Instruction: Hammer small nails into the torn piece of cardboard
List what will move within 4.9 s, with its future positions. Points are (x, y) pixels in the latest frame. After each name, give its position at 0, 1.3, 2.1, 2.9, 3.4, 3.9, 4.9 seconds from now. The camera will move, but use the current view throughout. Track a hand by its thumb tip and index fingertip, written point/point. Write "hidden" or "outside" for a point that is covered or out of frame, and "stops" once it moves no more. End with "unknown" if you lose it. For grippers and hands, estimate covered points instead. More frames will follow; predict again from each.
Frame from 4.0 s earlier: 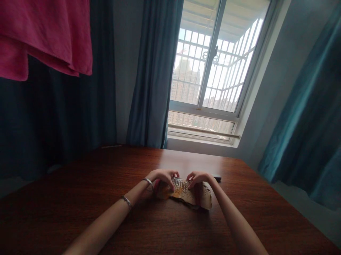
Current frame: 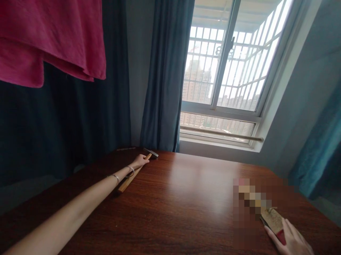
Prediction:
torn piece of cardboard: (259, 205) (168, 195) (167, 202) stops
left hand: (149, 161)/(148, 162) (151, 163)/(149, 164) (161, 188)/(163, 186) (164, 185)/(165, 185) (156, 178)/(157, 179) (160, 181)/(162, 181) (154, 178)/(155, 176)
right hand: (272, 236)/(271, 220) (182, 199)/(180, 183) (176, 193)/(173, 192) (179, 182)/(177, 184) (173, 179)/(174, 175) (176, 178)/(176, 174) (176, 182)/(177, 177)

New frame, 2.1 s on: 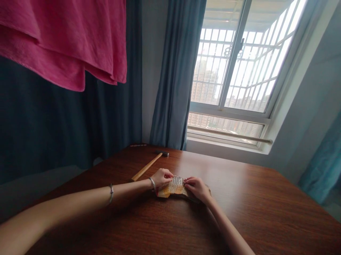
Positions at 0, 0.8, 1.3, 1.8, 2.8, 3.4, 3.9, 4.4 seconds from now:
left hand: (173, 180)/(174, 179) (175, 178)/(176, 178) (167, 172)/(168, 172) (172, 175)/(173, 175) (166, 172)/(166, 170) (174, 181)/(176, 179) (176, 180)/(177, 181) (166, 171)/(166, 171)
right hand: (186, 185)/(183, 185) (188, 176)/(186, 178) (183, 174)/(183, 170) (185, 172)/(185, 170) (185, 176)/(186, 172) (185, 185)/(183, 184) (183, 183)/(183, 183) (185, 176)/(186, 172)

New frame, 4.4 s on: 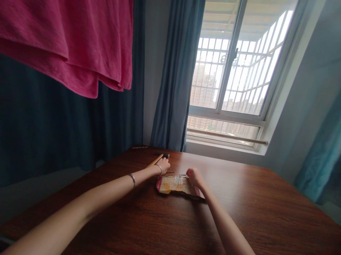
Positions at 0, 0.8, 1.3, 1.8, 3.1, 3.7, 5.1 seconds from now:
torn piece of cardboard: (180, 186) (180, 186) (180, 186) (180, 186) hidden (188, 192) (185, 195)
left hand: (168, 170)/(168, 171) (179, 182)/(179, 182) (175, 173)/(176, 173) (167, 174)/(169, 174) unknown
right hand: (186, 174)/(186, 171) (182, 182)/(180, 184) (184, 175)/(185, 173) (180, 175)/(181, 173) (214, 180)/(214, 183) (217, 185)/(213, 187) (204, 196)/(206, 185)

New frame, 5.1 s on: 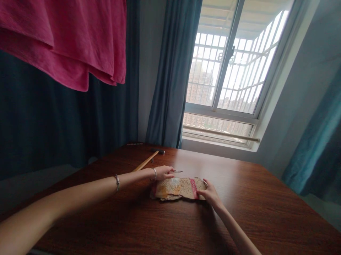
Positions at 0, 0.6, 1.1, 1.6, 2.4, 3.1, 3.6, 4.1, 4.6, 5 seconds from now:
torn piece of cardboard: (180, 189) (179, 190) (177, 190) (179, 192) (175, 190) (201, 193) (200, 189) stops
left hand: (173, 179)/(174, 174) (171, 190)/(172, 181) (174, 185)/(174, 182) (177, 187)/(177, 183) (165, 185)/(171, 182) (194, 183)/(192, 183) (196, 181)/(199, 179) (195, 197)/(199, 177) (195, 199)/(201, 175) (196, 196)/(198, 180)
right hand: (198, 191)/(200, 180) (183, 189)/(181, 175) (180, 189)/(179, 175) (182, 190)/(182, 176) (183, 184)/(181, 178) (208, 187)/(204, 181) (209, 185)/(208, 175) (209, 184)/(209, 174) (206, 187)/(206, 174) (206, 188)/(207, 174)

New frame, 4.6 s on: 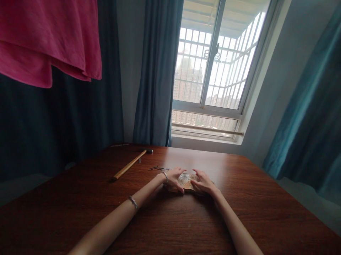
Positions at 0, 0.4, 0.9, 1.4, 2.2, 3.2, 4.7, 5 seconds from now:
left hand: (182, 194)/(188, 171) (183, 192)/(186, 176) (183, 181)/(184, 175) (183, 190)/(183, 177) (151, 161)/(151, 162) (141, 163)/(142, 158) (186, 176)/(185, 177) (185, 172)/(186, 172)
right hand: (193, 182)/(193, 170) (192, 183)/(194, 170) (192, 182)/(193, 170) (192, 182)/(195, 173) (199, 174)/(201, 169) (203, 174)/(203, 171) (188, 174)/(185, 173) (189, 172)/(186, 172)

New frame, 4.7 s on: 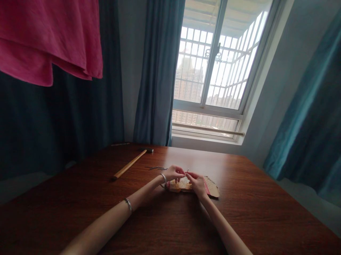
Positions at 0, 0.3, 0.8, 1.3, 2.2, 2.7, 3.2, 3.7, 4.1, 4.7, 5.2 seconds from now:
wooden-handled hammer: (132, 163) (132, 163) (132, 163) (132, 163) (132, 163) (132, 163) (132, 163) (132, 161) (141, 161) (163, 175) (193, 194)
small nail: (187, 172) (188, 170) (186, 169) (181, 176) (181, 176) (181, 177) stops
right hand: (188, 174)/(185, 173) (189, 172)/(186, 172) (189, 173)/(185, 174) (196, 176)/(196, 172) (198, 176)/(200, 172) (199, 177)/(199, 172) (137, 174)/(134, 167) (111, 179)/(117, 174) (132, 172)/(140, 164) unknown

